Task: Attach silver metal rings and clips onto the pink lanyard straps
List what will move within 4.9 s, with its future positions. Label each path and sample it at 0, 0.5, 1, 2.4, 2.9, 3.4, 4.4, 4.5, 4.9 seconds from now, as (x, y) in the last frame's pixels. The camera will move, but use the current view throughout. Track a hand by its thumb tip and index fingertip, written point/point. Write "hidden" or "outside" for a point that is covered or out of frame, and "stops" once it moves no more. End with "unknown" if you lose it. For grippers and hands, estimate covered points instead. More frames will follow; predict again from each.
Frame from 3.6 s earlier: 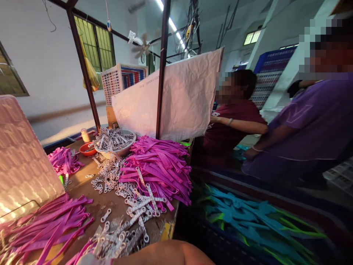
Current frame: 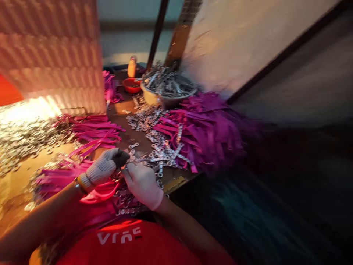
pink lanyard strap: (102, 194) (106, 153) (104, 162) (95, 201) (90, 169) (94, 160) (105, 165) (104, 165) hidden
silver metal link clip: (124, 169) (121, 155) (115, 156) hidden (107, 158) (107, 149) (134, 174) (136, 176) hidden
right hand: (121, 169)/(124, 174) (122, 161)/(127, 161) (119, 157)/(118, 153) (97, 194)/(107, 186) (105, 160)/(103, 160) (109, 150)/(107, 149) (149, 184)/(142, 178) (154, 177)/(150, 175) (152, 148)/(151, 147)

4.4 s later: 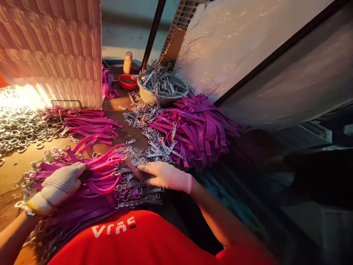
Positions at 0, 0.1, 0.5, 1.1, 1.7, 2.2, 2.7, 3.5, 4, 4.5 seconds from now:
pink lanyard strap: hidden hidden hidden hidden hidden hidden (107, 150) (81, 155) (83, 166) (80, 169)
silver metal link clip: hidden hidden (148, 138) (123, 146) (96, 161) (97, 164) (117, 152) (97, 165) (100, 171) (102, 177)
left hand: (79, 178)/(90, 169) (82, 172)/(89, 164) (107, 155)/(107, 155) (96, 151)/(101, 143) (89, 167)/(89, 154) (94, 169)/(90, 160) (112, 146)/(113, 144) (98, 172)/(94, 178) (91, 191)/(95, 193) (98, 184)/(98, 189)
right hand: (149, 177)/(142, 172) (154, 171)/(149, 169) (149, 144)/(149, 143) (122, 147)/(118, 143) (100, 163)/(93, 155) (99, 168)/(94, 161) (115, 154)/(115, 159) (103, 169)/(99, 163) (102, 180)/(98, 174) (103, 184)/(100, 169)

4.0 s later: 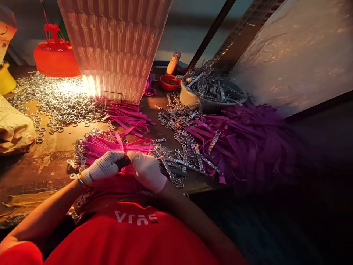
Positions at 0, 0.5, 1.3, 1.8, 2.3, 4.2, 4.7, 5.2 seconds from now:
pink lanyard strap: hidden hidden hidden hidden hidden hidden (140, 127) (129, 166)
silver metal link clip: (132, 151) (134, 157) (151, 152) hidden hidden hidden hidden hidden
silver metal link clip: hidden hidden hidden hidden (203, 129) (151, 147) (146, 133) (137, 151)
left hand: (122, 165)/(125, 167) (130, 160)/(129, 165) (107, 138)/(104, 141) (123, 141)/(127, 135) (117, 156)/(112, 140) unknown
right hand: (133, 159)/(129, 154) (133, 162)/(132, 150) (139, 159)/(147, 154) (213, 135)/(218, 133) (200, 133)/(200, 130) (154, 149)/(147, 144) (148, 133)/(142, 128) (137, 152)/(133, 147)

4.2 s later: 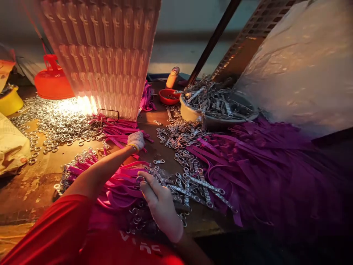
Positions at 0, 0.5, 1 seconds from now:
pink lanyard strap: hidden (125, 157) (112, 204)
silver metal link clip: (141, 179) (132, 164) (122, 185)
right hand: (143, 182)/(137, 174) (134, 166)/(128, 158) (122, 188)/(119, 179)

